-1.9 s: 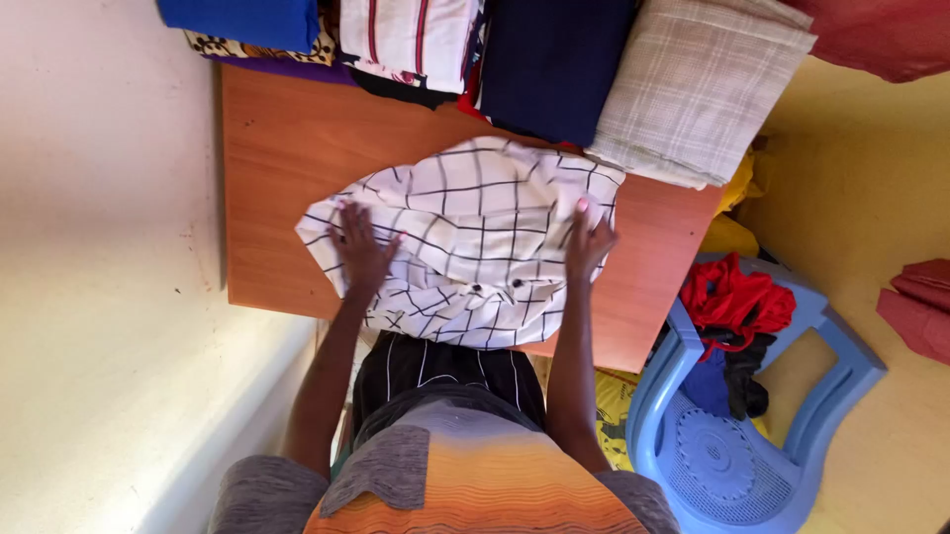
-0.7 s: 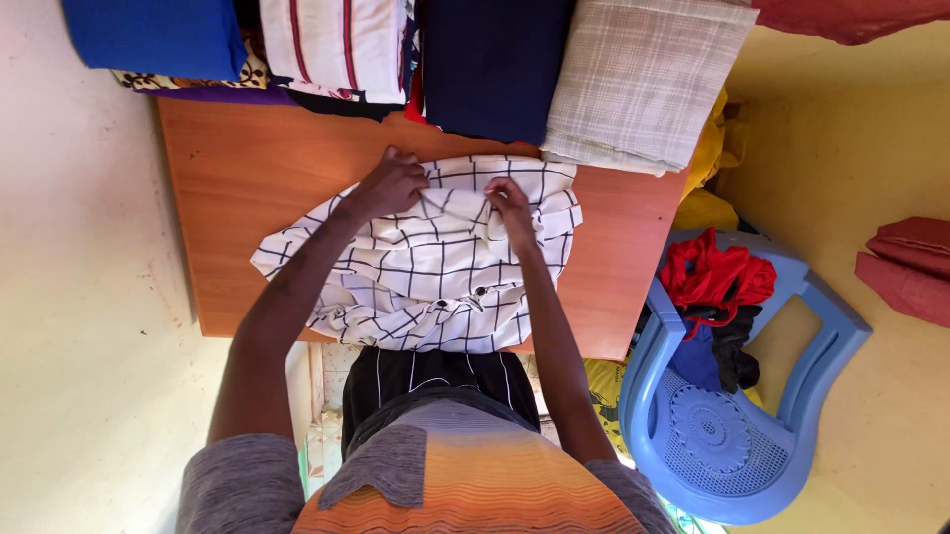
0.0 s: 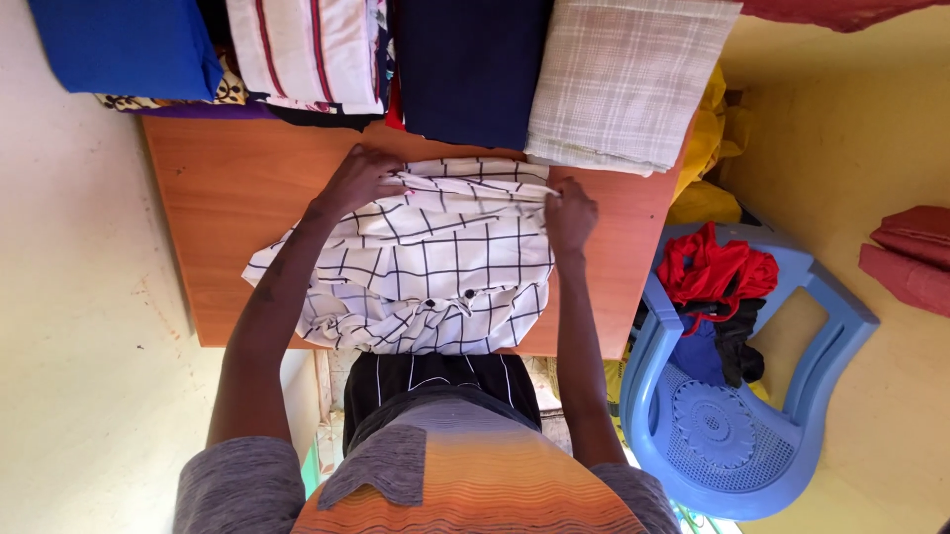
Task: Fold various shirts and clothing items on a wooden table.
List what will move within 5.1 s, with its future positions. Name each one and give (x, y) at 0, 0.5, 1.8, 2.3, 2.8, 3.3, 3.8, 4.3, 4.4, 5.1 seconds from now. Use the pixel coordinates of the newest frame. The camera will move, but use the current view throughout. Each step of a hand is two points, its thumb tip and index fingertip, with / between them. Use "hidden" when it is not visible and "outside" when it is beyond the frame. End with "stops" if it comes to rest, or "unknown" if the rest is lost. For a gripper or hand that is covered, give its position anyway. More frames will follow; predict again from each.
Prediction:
white shirt with black grid pattern: (427, 260) (433, 261) (424, 262) (417, 265) (415, 277) (423, 286) (428, 284) (445, 278) (443, 274) (452, 274)
left hand: (406, 193)/(399, 168) (417, 226)/(403, 203) (389, 190)/(383, 182) (384, 192)/(382, 186) (331, 261)/(314, 256) (413, 258)/(416, 238) (434, 246)/(431, 208) (514, 256)/(520, 224) (527, 245)/(533, 212) (480, 232)/(487, 209)
right hand: (552, 195)/(556, 192) (605, 194)/(622, 186) (499, 163)/(514, 159) (414, 252)/(416, 244) (432, 207)/(443, 180) (441, 218)/(468, 183) (486, 205)/(512, 177) (582, 241)/(622, 248) (582, 239)/(609, 243) (516, 257)/(525, 236)

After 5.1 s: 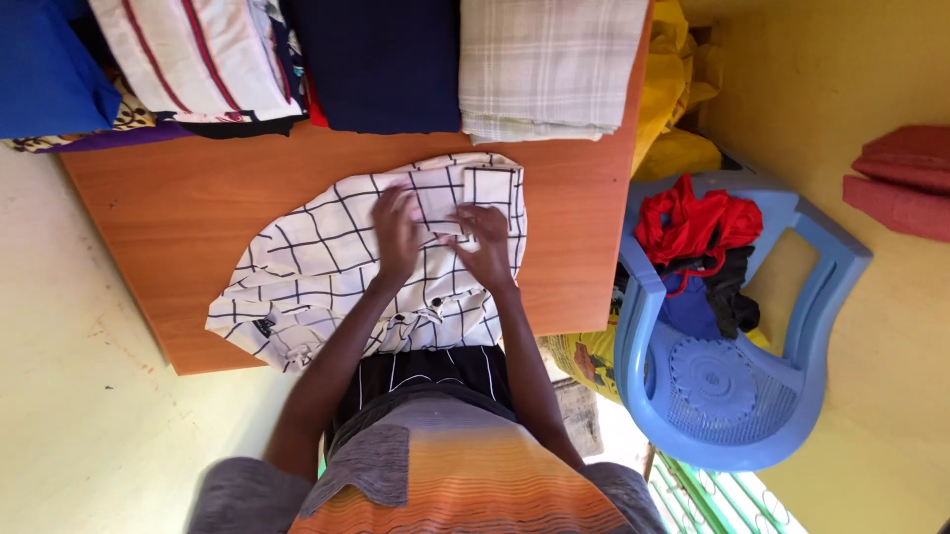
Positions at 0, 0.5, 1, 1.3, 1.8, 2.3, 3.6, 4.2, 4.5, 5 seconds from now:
white shirt with black grid pattern: (386, 264) (381, 265) (385, 246) (383, 241) (365, 253) (380, 281) (360, 235) (363, 233) (356, 233) (383, 232)
left hand: (412, 216)/(413, 192) (334, 225)/(291, 205) (330, 178)/(309, 151) (357, 149)/(351, 119) (301, 191)/(300, 162) (294, 275)/(301, 268) (274, 157)/(193, 144) (347, 230)/(346, 210) (324, 238)/(317, 219) (313, 272)/(307, 263)
right hand: (451, 238)/(457, 215) (462, 201)/(484, 176) (540, 156)/(563, 138) (525, 154)/(547, 129) (499, 182)/(505, 161) (526, 259)/(525, 261) (440, 165)/(489, 154) (455, 212)/(449, 199) (496, 241)/(503, 228) (519, 270)/(531, 267)

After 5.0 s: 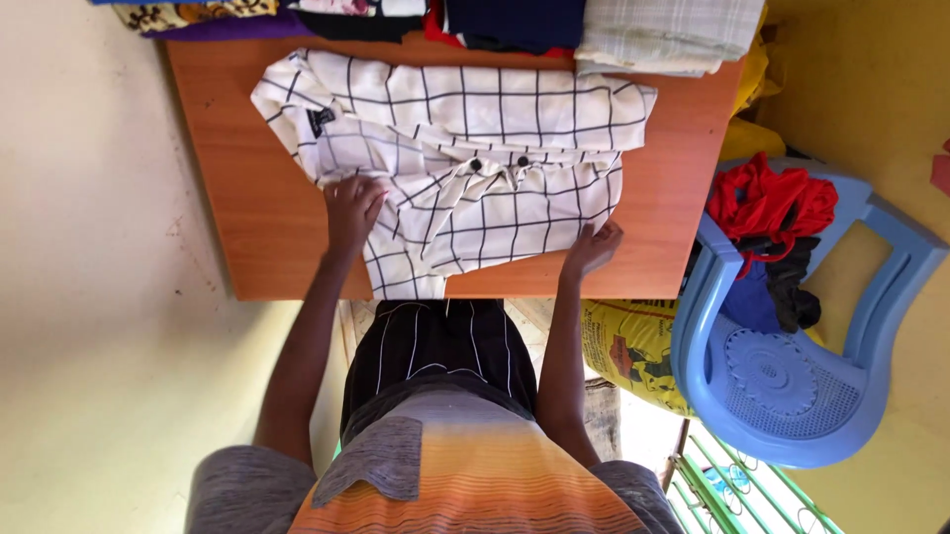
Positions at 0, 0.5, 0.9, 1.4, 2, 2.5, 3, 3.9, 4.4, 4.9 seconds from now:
left hand: (385, 196)/(381, 186) (353, 161)/(352, 148) (326, 173)/(314, 162) (378, 250)/(360, 245) (393, 243)/(411, 238) (389, 173)/(396, 184) (396, 183)/(395, 179) (453, 259)/(457, 244) (439, 242)/(436, 236) (429, 244)/(428, 238)
right hand: (590, 220)/(603, 218) (469, 169)/(481, 150) (478, 176)/(494, 161) (440, 278)/(457, 285) (447, 283)/(443, 270) (501, 281)/(489, 237) (570, 196)/(585, 185) (578, 233)/(586, 246) (543, 237)/(558, 207) (589, 242)/(586, 246)

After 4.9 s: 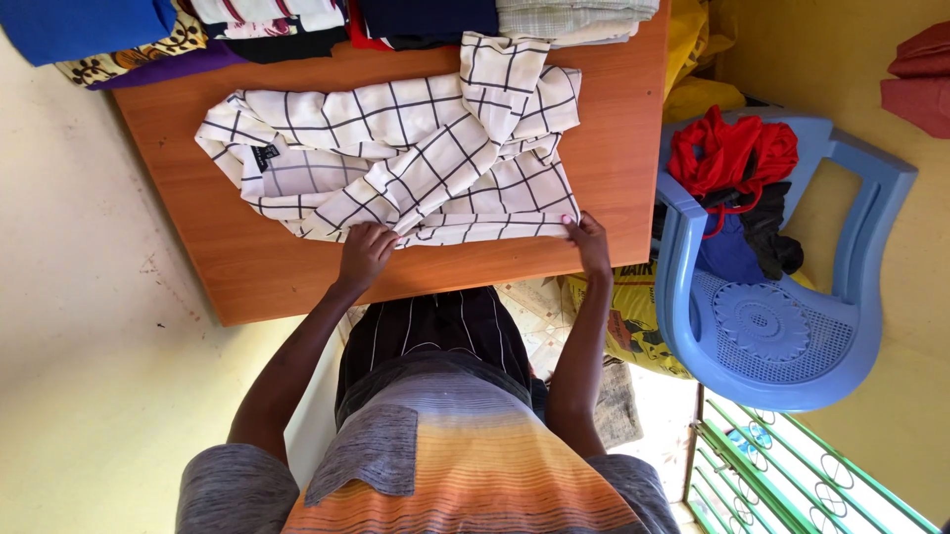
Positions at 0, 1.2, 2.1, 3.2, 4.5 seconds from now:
white shirt with black grid pattern: (404, 160) (413, 169) (418, 170) (406, 181) (403, 200)
left hand: (398, 240)/(395, 234) (422, 259)/(421, 243) (383, 240)/(367, 232) (355, 252)/(354, 225) (512, 279)/(508, 247)
right hand: (562, 217)/(561, 222) (467, 178)/(480, 189) (550, 211)/(558, 210) (599, 244)/(599, 239) (540, 278)/(533, 263)

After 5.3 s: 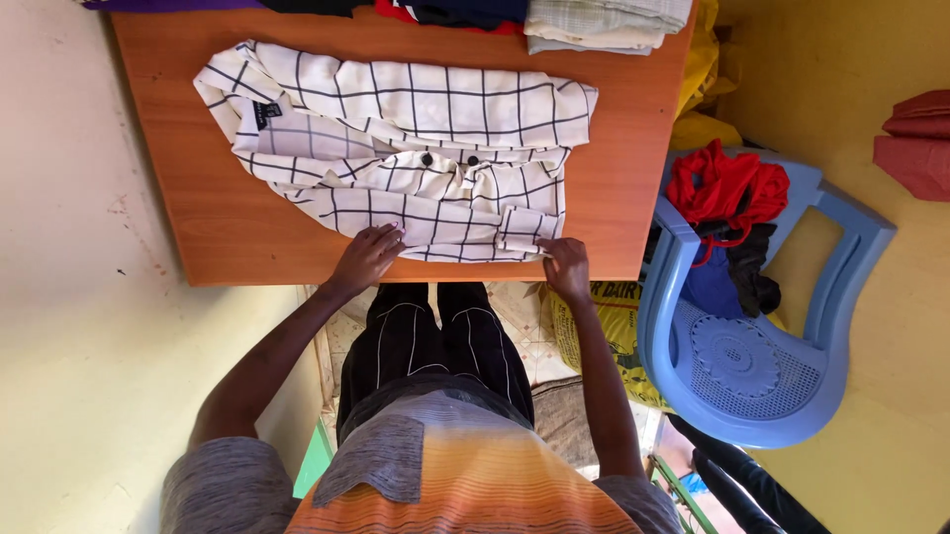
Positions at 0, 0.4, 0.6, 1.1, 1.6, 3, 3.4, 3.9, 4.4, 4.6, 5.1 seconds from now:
white shirt with black grid pattern: (404, 156) (413, 152) (411, 154) (400, 155) (395, 147) (427, 145) (425, 159) (411, 158) (399, 150) stops
left hand: (395, 256)/(403, 244) (397, 197)/(402, 188) (395, 236)/(406, 226) (369, 257)/(382, 241) (365, 206)/(366, 197) (382, 201)/(364, 175) (338, 232)/(336, 221) (382, 221)/(377, 191) (384, 173)/(386, 165) (381, 158)/(380, 154) (374, 197)/(339, 184)
right hand: (549, 253)/(540, 240) (555, 215)/(550, 201) (529, 255)/(526, 240) (527, 264)/(522, 246) (552, 217)/(551, 205) (605, 154)/(615, 147) (570, 206)/(574, 212) (543, 187)/(567, 173) (519, 159)/(527, 158) (517, 163)/(531, 146) (518, 161)/(543, 142)

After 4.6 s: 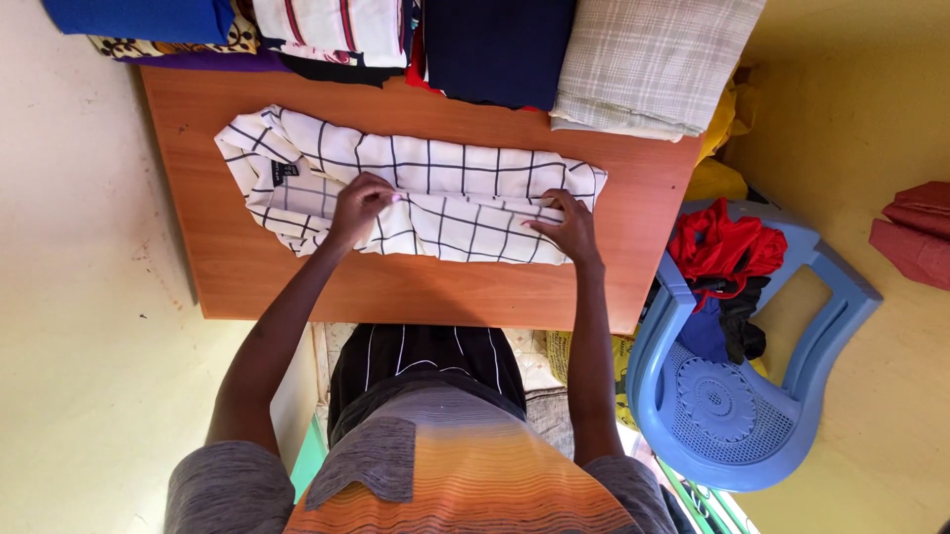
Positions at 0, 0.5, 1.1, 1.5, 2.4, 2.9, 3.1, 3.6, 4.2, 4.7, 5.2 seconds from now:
white shirt with black grid pattern: (416, 193) (411, 195) (405, 203) (414, 200) (390, 196) (377, 191) (375, 192) (397, 193) (414, 194) (489, 215) (509, 214)
left hand: (396, 199)/(396, 195) (386, 238)/(353, 224) (360, 258)/(331, 232) (314, 252)/(295, 229) (218, 196)/(194, 179) (227, 182)/(219, 173) (207, 154)/(162, 136) (225, 165)/(201, 149) (275, 169)/(269, 172) (421, 175)/(420, 159) (440, 191)/(442, 167)
right hand: (530, 216)/(545, 200) (531, 214)/(557, 197) (532, 215)/(560, 213) (421, 220)/(442, 195) (400, 212)/(408, 198) (293, 202)/(299, 196) (284, 211)/(298, 193) (231, 240)/(248, 211) (270, 233)/(279, 228) (447, 255)/(452, 258) (412, 246)/(408, 259)

